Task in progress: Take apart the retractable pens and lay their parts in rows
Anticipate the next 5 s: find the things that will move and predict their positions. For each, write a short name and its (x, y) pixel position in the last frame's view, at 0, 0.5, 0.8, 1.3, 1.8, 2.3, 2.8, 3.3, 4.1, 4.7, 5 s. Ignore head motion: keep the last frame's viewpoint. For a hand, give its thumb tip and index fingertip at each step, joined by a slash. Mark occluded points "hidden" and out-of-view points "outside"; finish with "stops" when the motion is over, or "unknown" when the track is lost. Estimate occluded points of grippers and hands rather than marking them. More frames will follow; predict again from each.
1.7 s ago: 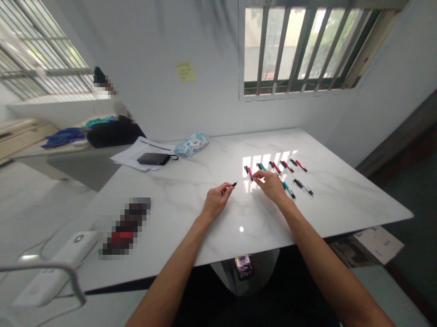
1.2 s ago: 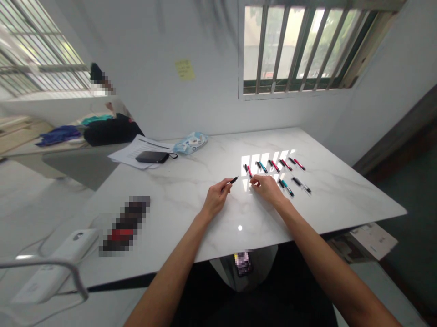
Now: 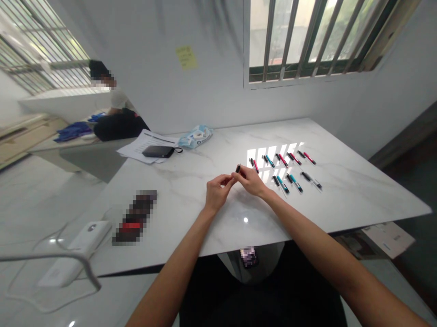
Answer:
clear pen barrel with black grip: (233, 180) (233, 186) (233, 186) (233, 184) (234, 184) (234, 185) (234, 186) (236, 187) (238, 188) (238, 189) (240, 192)
black pen cap piece: (238, 169) (237, 168) (236, 169) (234, 168) (234, 169) (235, 169) (235, 168) (238, 161) (266, 178) hidden hidden
left hand: (237, 179)/(235, 181) (237, 179)/(238, 182) (237, 179)/(237, 180) (236, 179)/(236, 179) (237, 179)/(237, 180) (237, 179)/(237, 179) (238, 179)/(237, 180) (240, 181)/(239, 181) (243, 184)/(241, 184) (241, 182)/(240, 183) (245, 186)/(245, 186)
right hand: (232, 174)/(240, 178) (234, 173)/(231, 172) (232, 176)/(231, 166) (234, 175)/(232, 164) (235, 174)/(232, 159) (236, 172)/(236, 154) (235, 173)/(233, 160) (238, 165)/(237, 150) (268, 182)/(263, 171) (257, 180)/(256, 175) (239, 180)/(239, 181)

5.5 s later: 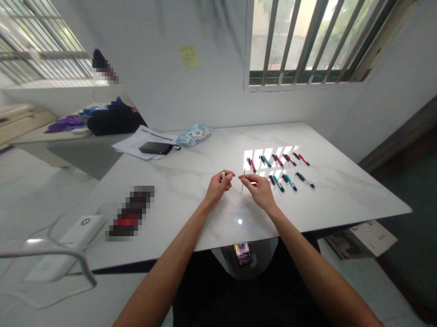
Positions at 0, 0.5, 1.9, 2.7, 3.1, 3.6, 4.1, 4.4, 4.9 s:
clear pen barrel with black grip: (224, 179) (224, 180) (248, 181) (250, 182) (249, 175) (251, 172) (274, 186) (273, 186) (266, 182)
thin pen refill: (243, 182) (239, 190) (264, 189) (262, 189) (262, 193) stops
left hand: (233, 175)/(234, 177) (240, 180)/(237, 183) (251, 184)/(252, 181) (256, 184)/(254, 183) (252, 176)/(255, 168) (258, 173)/(256, 169) (268, 192)/(266, 189) (268, 192)/(266, 187) (257, 183)/(257, 184)
right hand: (242, 178)/(238, 178) (238, 188)/(237, 183) (266, 191)/(262, 189) (266, 192)/(260, 188) (265, 192)/(260, 187) (259, 191)/(263, 187) (282, 183)/(283, 179) (285, 183)/(285, 180) (271, 187)/(271, 187)

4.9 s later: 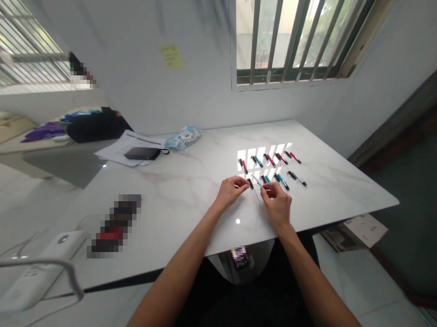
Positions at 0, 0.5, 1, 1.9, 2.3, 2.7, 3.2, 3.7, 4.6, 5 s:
black pen cap piece: (240, 163) (240, 163) (240, 163) (240, 163) (240, 163) (240, 163) (240, 163) (240, 163) (232, 158) (219, 164)
left hand: (249, 186)/(249, 186) (251, 194)/(253, 191) (251, 193)/(253, 188) (237, 173)/(234, 175) (218, 160)/(216, 169) (220, 165)/(218, 174) (219, 164)/(218, 173) (220, 164)/(218, 173) (221, 162)/(222, 166) (224, 167)/(223, 162)
right hand: (263, 189)/(263, 189) (260, 186)/(263, 191) (259, 188)/(262, 194) (261, 190)/(261, 197) (258, 190)/(259, 195) (246, 162)/(239, 153) (243, 164)/(238, 154) (243, 166)/(237, 157) (233, 164)/(229, 154) (233, 162)/(229, 153)

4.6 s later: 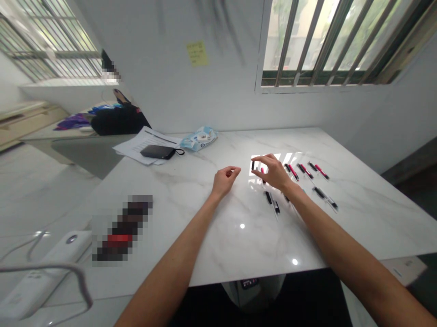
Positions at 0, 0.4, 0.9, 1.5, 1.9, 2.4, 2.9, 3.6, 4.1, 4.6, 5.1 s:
black pen cap piece: (253, 165) (239, 170) (239, 173) (241, 177) (240, 179) (240, 179) (239, 180) (243, 179) (241, 174) (238, 168) (233, 166)
red pen barrel: (263, 177) (263, 177) (263, 176) (252, 175) (251, 177) (250, 176) (251, 177) (254, 177) (253, 176) (265, 177) (265, 174)
left hand: (241, 168)/(240, 172) (243, 174)/(241, 168) (243, 175)/(242, 172) (247, 179)/(246, 177) (248, 180)/(247, 179) (248, 178)/(248, 177) (249, 178)/(247, 177) (251, 179)/(250, 177) (252, 175)/(248, 173) (245, 170)/(243, 171) (241, 169)/(236, 166)
right hand: (253, 171)/(250, 160) (252, 169)/(249, 159) (248, 169)/(249, 163) (248, 176)/(250, 170) (249, 177)/(250, 175) (249, 178)/(248, 176) (248, 178)/(249, 179) (250, 175)/(254, 182) (250, 173)/(252, 182) (263, 172)/(259, 155) (268, 179)/(263, 151)

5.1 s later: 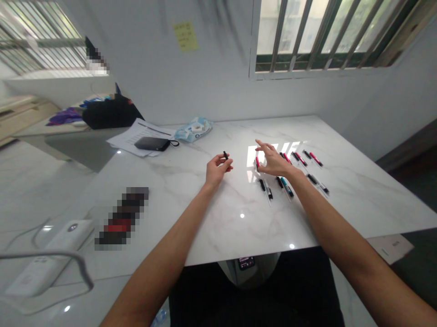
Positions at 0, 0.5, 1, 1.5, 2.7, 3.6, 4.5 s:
black pen cap piece: (225, 155) (230, 157) (230, 158) (234, 160) (238, 162) stops
red pen barrel: (257, 163) (257, 163) (257, 161) (237, 168) (240, 171) stops
left hand: (234, 159)/(229, 156) (238, 160)/(234, 160) (238, 160)/(235, 161) (241, 165)/(239, 166) (245, 167)/(243, 166) stops
right hand: (261, 168)/(256, 140) (261, 169)/(254, 145) (260, 169)/(253, 150) (240, 177)/(230, 154) (241, 165)/(240, 160) (245, 161)/(244, 156) (244, 162)/(244, 160)

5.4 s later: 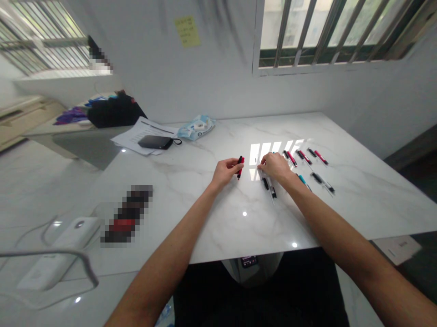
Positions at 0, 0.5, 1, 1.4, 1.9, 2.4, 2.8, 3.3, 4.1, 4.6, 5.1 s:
black pen cap piece: (240, 160) (235, 156) (244, 160) (258, 173) (263, 176) (247, 163) (245, 163) (243, 161) (236, 159) (240, 163) (239, 163)
red pen barrel: (241, 168) (240, 165) (250, 170) (262, 185) (265, 189) (250, 175) (245, 173) (243, 170) (234, 167) (237, 171) (237, 170)
thin pen refill: (257, 166) (256, 161) (256, 156) (256, 151) (256, 152) (262, 142) (256, 146) (248, 153) (248, 151) (257, 155) (251, 157)
left hand: (247, 164)/(244, 163) (243, 161)/(242, 160) (251, 165)/(252, 164) (262, 180)/(266, 179) (265, 185)/(269, 184) (252, 170)/(254, 168) (251, 169)/(251, 167) (249, 167)/(247, 165) (240, 164)/(240, 163) (243, 169)/(243, 170) (243, 169)/(242, 170)
right hand: (259, 167)/(262, 166) (260, 161)/(258, 162) (258, 158)/(254, 155) (259, 153)/(257, 153) (259, 155)/(257, 155) (259, 145)/(259, 148) (253, 150)/(253, 153) (247, 158)/(245, 161) (251, 153)/(249, 152) (259, 151)/(260, 147) (256, 152)/(256, 147)

